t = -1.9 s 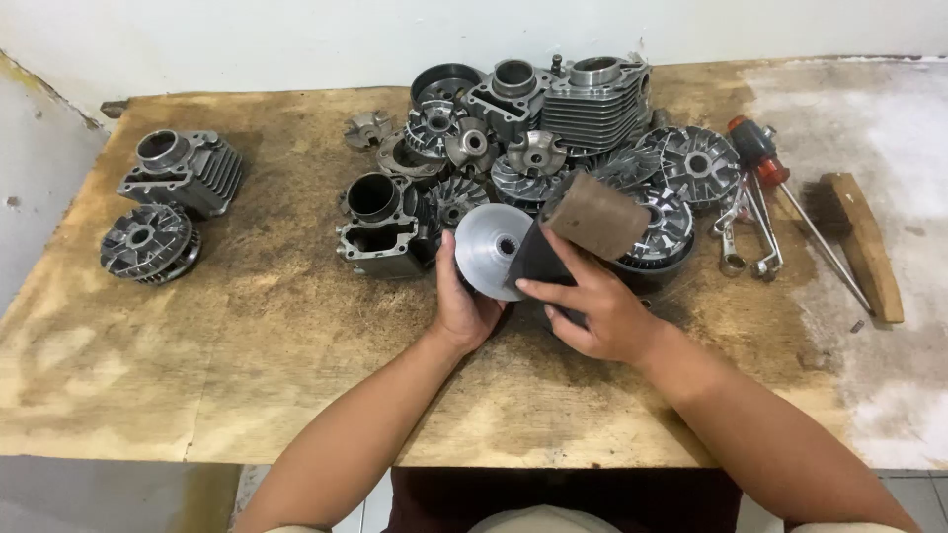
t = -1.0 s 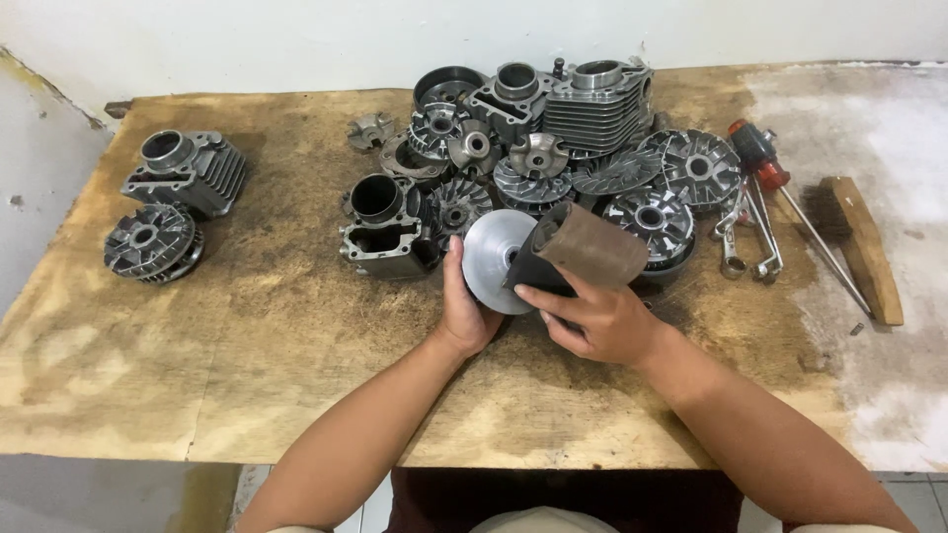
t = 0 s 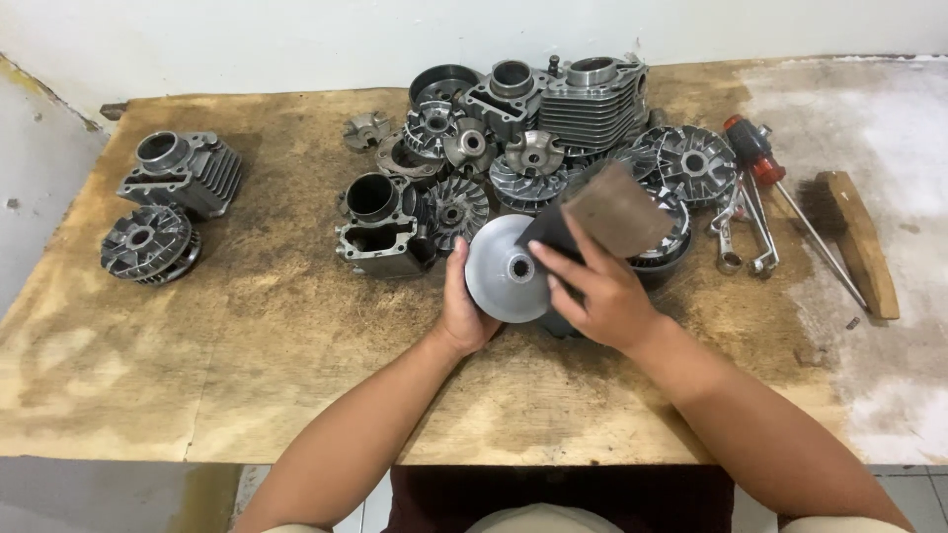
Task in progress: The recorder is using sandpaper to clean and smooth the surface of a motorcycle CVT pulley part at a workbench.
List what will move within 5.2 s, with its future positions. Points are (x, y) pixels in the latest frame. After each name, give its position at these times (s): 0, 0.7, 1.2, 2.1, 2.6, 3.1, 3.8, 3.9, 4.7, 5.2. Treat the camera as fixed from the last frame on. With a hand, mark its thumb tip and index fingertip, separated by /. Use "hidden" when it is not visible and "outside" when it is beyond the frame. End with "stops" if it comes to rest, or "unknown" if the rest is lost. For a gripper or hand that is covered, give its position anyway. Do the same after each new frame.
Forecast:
silver finned CVT pulley disc: (514, 268) (496, 258) (498, 260) (510, 270) (518, 276) (524, 279) (521, 275) (525, 274) (526, 281) (528, 284)
curled sandpaper sheet: (598, 225) (601, 231) (603, 226) (610, 222) (612, 212) (607, 214) (584, 238) (605, 220) (584, 246) (593, 240)
left hand: (453, 235)/(518, 226) (426, 227)/(490, 224) (428, 223)/(491, 223) (446, 226)/(507, 231) (460, 234)/(518, 235) (466, 239)/(525, 237) (466, 242)/(525, 234) (470, 243)/(527, 234) (471, 243)/(537, 238) (475, 241)/(546, 239)
right hand: (549, 275)/(527, 254) (557, 275)/(525, 247) (562, 277)/(533, 255) (566, 276)/(537, 253) (560, 276)/(543, 258) (569, 276)/(536, 241) (546, 288)/(517, 252) (558, 276)/(530, 237) (542, 296)/(516, 270) (545, 282)/(520, 260)

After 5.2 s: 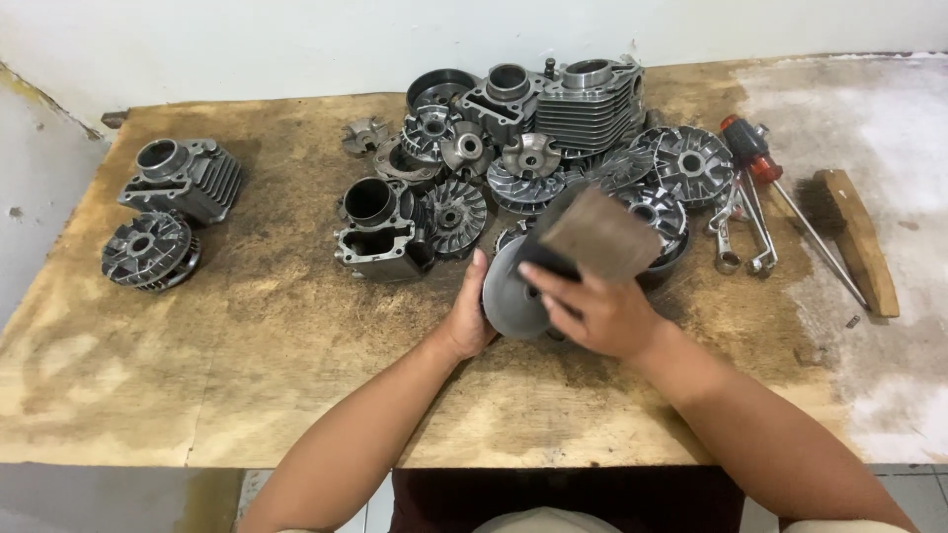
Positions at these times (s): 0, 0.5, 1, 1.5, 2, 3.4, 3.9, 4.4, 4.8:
silver finned CVT pulley disc: (524, 287) (526, 290) (525, 293) (521, 286) (492, 258) (492, 238) (500, 243) (499, 247) (495, 250)
curled sandpaper sheet: (588, 243) (600, 230) (599, 227) (591, 234) (575, 241) (580, 229) (579, 231) (568, 252) (575, 247)
left hand: (471, 245)/(542, 242) (472, 249)/(538, 247) (473, 246)/(541, 249) (457, 240)/(532, 236) (419, 230)/(494, 220) (439, 226)/(481, 213) (461, 234)/(485, 216) (449, 230)/(495, 221) (427, 227)/(492, 226)
right hand: (542, 285)/(516, 263) (550, 279)/(517, 249) (542, 285)/(516, 258) (546, 290)/(523, 269) (537, 298)/(513, 273) (537, 290)/(508, 262) (536, 292)/(509, 265) (534, 310)/(504, 289) (537, 305)/(511, 288)

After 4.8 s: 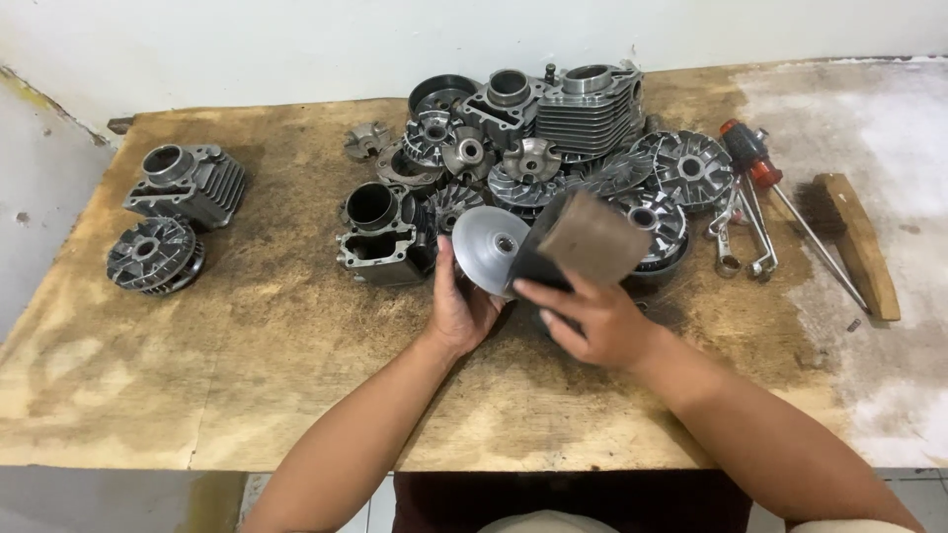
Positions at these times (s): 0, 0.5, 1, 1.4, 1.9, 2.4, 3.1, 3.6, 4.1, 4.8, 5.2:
silver finned CVT pulley disc: (498, 252) (500, 262) (518, 274) (520, 282) (510, 278) (502, 278) (516, 288) (508, 286) (505, 276) (513, 270) (514, 272)
curled sandpaper sheet: (578, 249) (568, 266) (552, 296) (565, 284) (562, 274) (546, 285) (573, 268) (552, 286) (557, 266) (580, 239) (579, 234)
left hand: (430, 228)/(495, 228) (439, 228)/(510, 227) (467, 233)/(533, 242) (468, 244)/(528, 248) (456, 243)/(525, 240) (442, 249)/(508, 237) (465, 257)/(520, 248) (456, 253)/(511, 247) (455, 244)/(506, 239) (469, 236)/(516, 235) (473, 240)/(513, 237)
right hand: (540, 307)/(513, 289) (541, 322)/(506, 304) (533, 330)/(503, 306) (526, 325)/(495, 305) (533, 323)/(498, 306) (528, 336)/(493, 318) (536, 330)/(502, 309) (528, 333)/(491, 318) (537, 311)/(504, 293) (538, 298)/(516, 272) (542, 292)/(520, 272)

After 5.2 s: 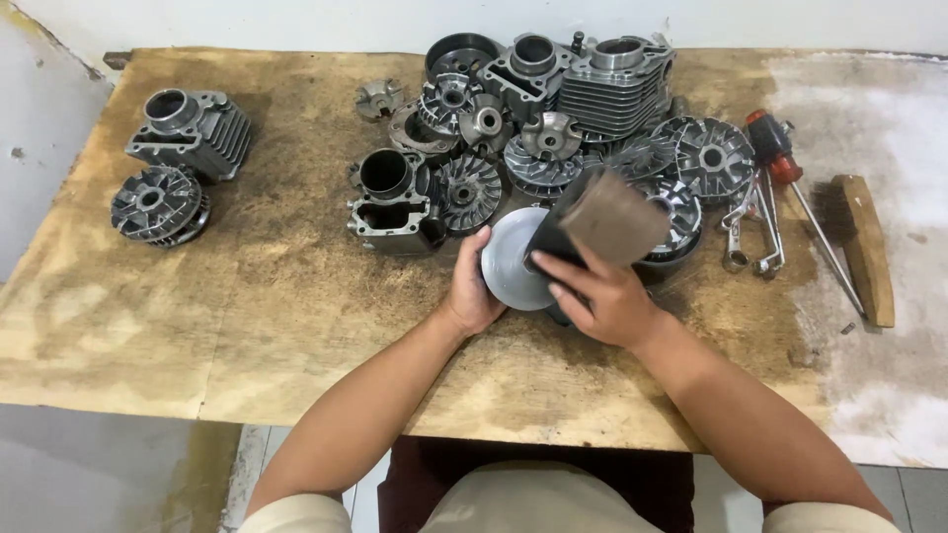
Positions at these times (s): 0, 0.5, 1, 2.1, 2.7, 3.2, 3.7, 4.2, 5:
silver finned CVT pulley disc: (526, 259) (523, 253) (528, 256) (545, 267) (549, 272) (554, 275) (567, 257) (568, 239) (566, 254)
curled sandpaper sheet: (598, 225) (582, 242) (570, 260) (655, 197) (653, 236) (657, 234) (648, 183) (632, 188) (660, 188)
left hand: (486, 223)/(528, 222) (483, 220)/(527, 218) (486, 220)/(531, 219) (563, 292)/(556, 233) (558, 292)/(568, 243) (560, 297)/(574, 247) (568, 294)/(596, 268) (554, 277)/(519, 195) (573, 279)/(561, 254)
right hand: (552, 282)/(532, 260) (539, 295)/(518, 271) (535, 302)/(514, 277) (588, 245)/(573, 209) (584, 287)/(569, 256) (601, 261)/(577, 233) (637, 261)/(601, 193) (594, 242)/(606, 194) (595, 250)/(619, 189)

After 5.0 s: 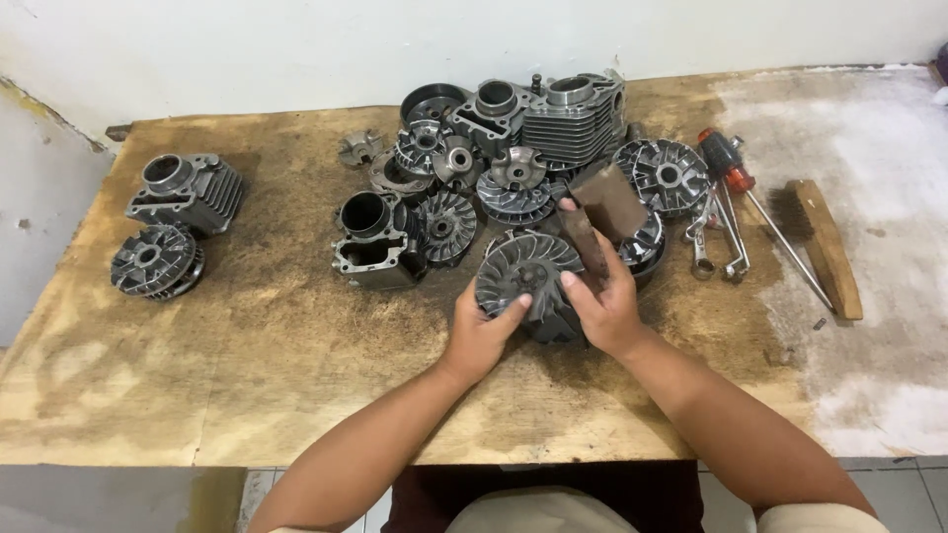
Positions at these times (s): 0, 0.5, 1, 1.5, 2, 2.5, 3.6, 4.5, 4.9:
silver finned CVT pulley disc: (529, 278) (508, 277) (509, 277) (505, 282) stops
curled sandpaper sheet: (603, 210) (599, 255) (611, 249) (597, 239) (607, 228) (598, 246) (582, 263) (589, 253) (600, 234)
left hand: (539, 301)/(526, 279) (515, 286)/(511, 269) (506, 291)/(511, 268) (509, 293)/(508, 272) (508, 292)/(505, 273) (508, 291)/(502, 271) (504, 293)/(511, 274) (498, 287)/(503, 272) (498, 292)/(501, 277)
right hand: (553, 272)/(566, 215) (532, 301)/(526, 254) (556, 288)/(538, 243) (537, 289)/(525, 252) (552, 273)/(528, 244) (540, 288)/(515, 264) (530, 294)/(511, 260) (534, 283)/(524, 253) (545, 274)/(518, 252)

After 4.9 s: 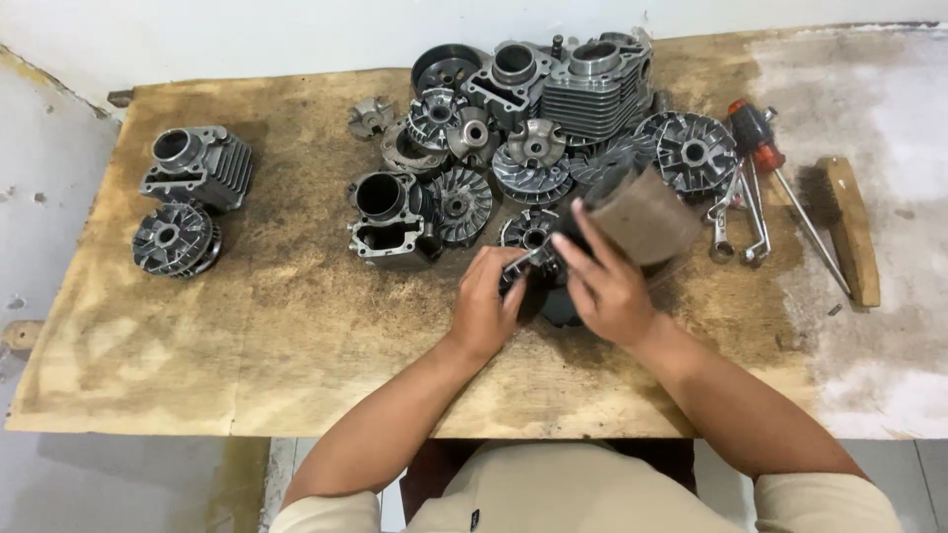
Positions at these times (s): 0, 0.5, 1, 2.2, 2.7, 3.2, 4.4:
silver finned CVT pulley disc: (526, 265) (519, 274) (522, 271) (522, 280) (516, 283) (511, 287) (519, 282)
curled sandpaper sheet: (633, 219) (614, 246) (615, 236) (614, 237) (596, 261) (577, 284) (613, 250)
right hand: (571, 257)/(545, 237) (562, 265)/(536, 234) (565, 259)/(536, 242) (549, 279)/(532, 251) (541, 290)/(518, 263) (541, 309)/(520, 287) (563, 296)/(543, 270)

